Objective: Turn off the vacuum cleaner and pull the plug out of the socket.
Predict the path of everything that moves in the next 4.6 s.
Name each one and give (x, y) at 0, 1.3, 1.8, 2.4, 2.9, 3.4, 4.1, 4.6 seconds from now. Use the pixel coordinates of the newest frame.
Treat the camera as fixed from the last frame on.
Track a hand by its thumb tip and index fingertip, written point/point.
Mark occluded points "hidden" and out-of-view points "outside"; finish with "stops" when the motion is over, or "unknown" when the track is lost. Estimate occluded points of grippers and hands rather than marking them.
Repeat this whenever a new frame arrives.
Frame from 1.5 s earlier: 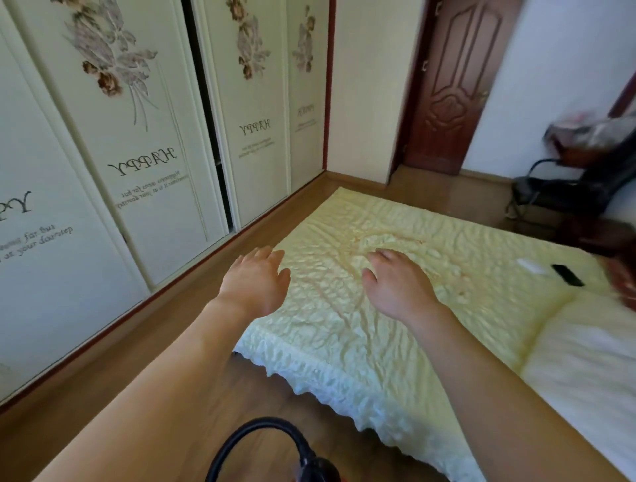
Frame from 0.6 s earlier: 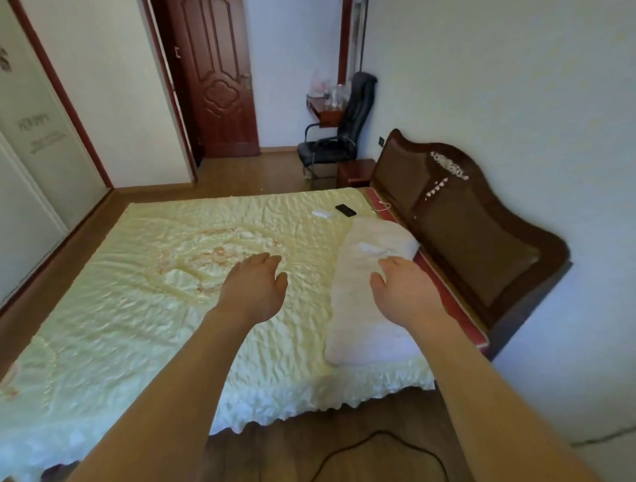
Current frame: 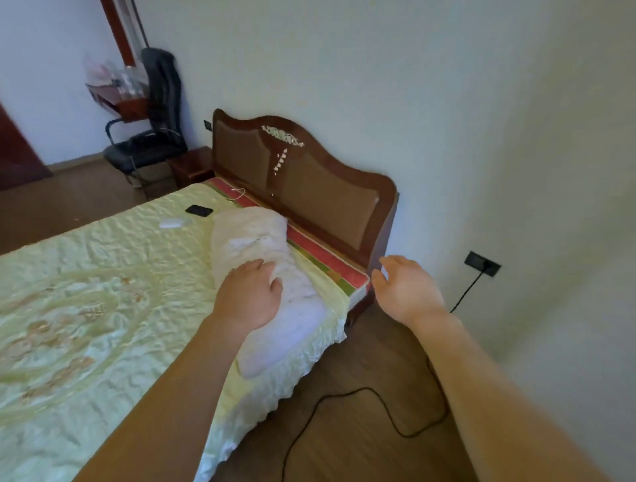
black power plug with cord: (487, 265) (487, 265) (487, 265) (487, 265) (485, 263) (485, 264) (484, 261) (475, 272)
left hand: (276, 277)/(271, 261) (433, 230)/(428, 226) (455, 251)/(452, 249) (465, 292)/(462, 283) (464, 297)/(463, 299) (464, 297)/(464, 299) (465, 290)/(465, 294) (456, 301)/(457, 306)
right hand: (377, 267)/(382, 272) (515, 249)/(519, 250) (513, 261)/(514, 266) (487, 277)/(491, 276) (484, 267)/(479, 274) (482, 267)/(477, 270) (484, 267)/(479, 267) (470, 282)/(464, 283)

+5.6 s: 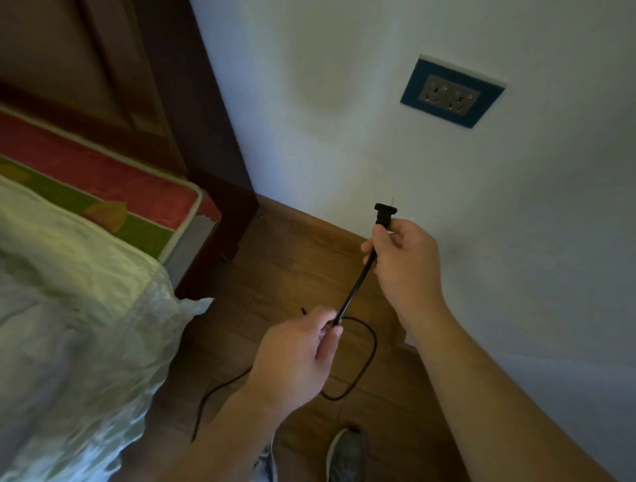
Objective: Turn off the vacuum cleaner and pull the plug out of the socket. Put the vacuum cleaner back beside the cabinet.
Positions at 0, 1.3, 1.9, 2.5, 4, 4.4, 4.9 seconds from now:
black power plug with cord: (384, 214) outside hidden hidden outside outside outside
left hand: (344, 325)/(343, 309) outside outside outside outside outside outside
right hand: (377, 223)/(371, 219) outside outside outside outside outside outside

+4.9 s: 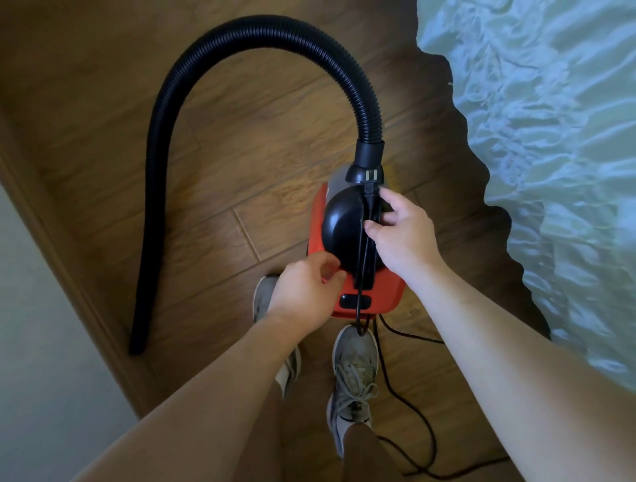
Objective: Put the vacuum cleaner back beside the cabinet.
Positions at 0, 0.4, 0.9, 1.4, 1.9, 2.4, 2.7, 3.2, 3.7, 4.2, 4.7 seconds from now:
black power plug with cord: (371, 189) (371, 190) (371, 195) (370, 196) (372, 194) (373, 190) (372, 190) (372, 190) (371, 189) (371, 189) (373, 172)
left hand: (340, 269)/(341, 259) (329, 194)/(327, 148) (338, 109)/(365, 53) (321, 90)/(327, 44) (290, 103)/(290, 87) (260, 163)/(266, 124) (268, 204)/(257, 135) (258, 268)/(243, 190) (264, 275)/(250, 229) (268, 245)/(260, 224) (240, 211)/(243, 205)
right hand: (366, 221)/(378, 185) (368, 221)/(367, 209) (368, 224)/(365, 220) (368, 223)/(366, 212) (370, 222)/(369, 211) (370, 220)/(364, 216) (369, 220)/(363, 218) (369, 221)/(365, 219) (369, 222)/(361, 216) (370, 222)/(359, 225) (366, 210)/(355, 208)

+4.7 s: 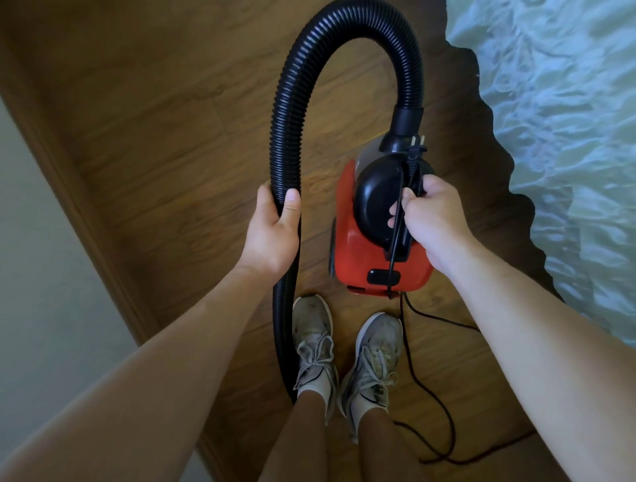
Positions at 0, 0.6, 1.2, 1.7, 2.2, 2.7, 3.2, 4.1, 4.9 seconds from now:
red and black vacuum cleaner with hose: (381, 224) (397, 185) hidden hidden hidden hidden hidden hidden hidden
black power plug with cord: (415, 154) (445, 31) hidden hidden hidden hidden hidden hidden hidden
left hand: (293, 189)/(291, 184) (265, 150)/(229, 55) unknown
right hand: (408, 190)/(397, 189) (436, 106)/(417, 118) unknown

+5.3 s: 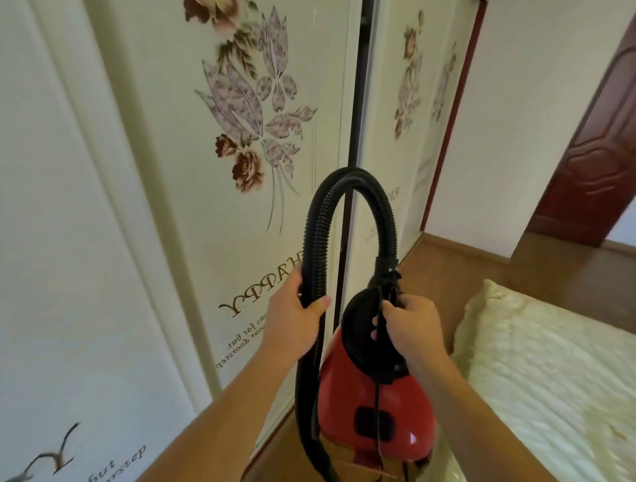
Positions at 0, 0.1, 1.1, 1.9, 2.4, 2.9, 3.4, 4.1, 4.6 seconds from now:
red and black vacuum cleaner with hose: (374, 378) (378, 350) (422, 227) (478, 196) (481, 184) (489, 172) (504, 157) (499, 149) (505, 149)
black power plug with cord: (392, 278) (393, 264) (448, 189) (494, 168) (497, 161) (504, 153) (513, 141) (504, 136) (500, 135)
left hand: (327, 295)/(315, 260) (335, 276)/(326, 246) (407, 186)/(408, 168) (462, 166)/(462, 151) (470, 156)/(467, 146) (480, 150)/(478, 140) (493, 140)/(492, 130) (488, 133)/(488, 125) (487, 133)/(485, 128)
right hand: (384, 304)/(374, 310) (387, 288)/(378, 293) (441, 204)/(434, 207) (490, 180)/(484, 179) (493, 171)/(488, 170) (500, 160)/(496, 160) (510, 149)/(507, 148) (504, 143)/(501, 143) (502, 141)/(501, 142)

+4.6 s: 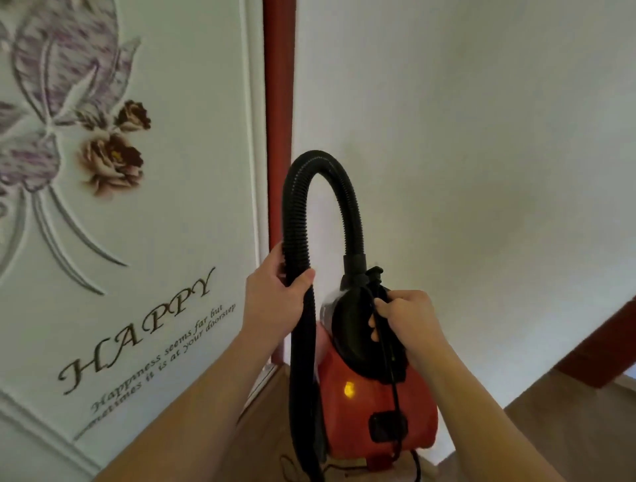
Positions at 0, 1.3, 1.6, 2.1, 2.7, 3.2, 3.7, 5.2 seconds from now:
red and black vacuum cleaner with hose: (375, 376) (290, 344) (295, 340) (270, 384) (256, 414) (257, 422) (261, 428) (262, 431)
black power plug with cord: (375, 275) (225, 301) (225, 320) (212, 390) (219, 433) (228, 442) (233, 447) (242, 436)
left hand: (310, 269)/(303, 247) (191, 345)/(177, 336) (208, 370)/(194, 367) (207, 435)/(195, 439) (220, 466)/(212, 471) (231, 470)/(228, 473) (237, 477)/(234, 481) (253, 467)/(246, 472)
right hand: (380, 306)/(370, 315) (248, 315)/(255, 325) (248, 325)/(261, 332) (236, 383)/(245, 383) (235, 423)/(242, 421) (241, 431)/(246, 428) (245, 437)/(245, 438) (254, 426)/(256, 427)

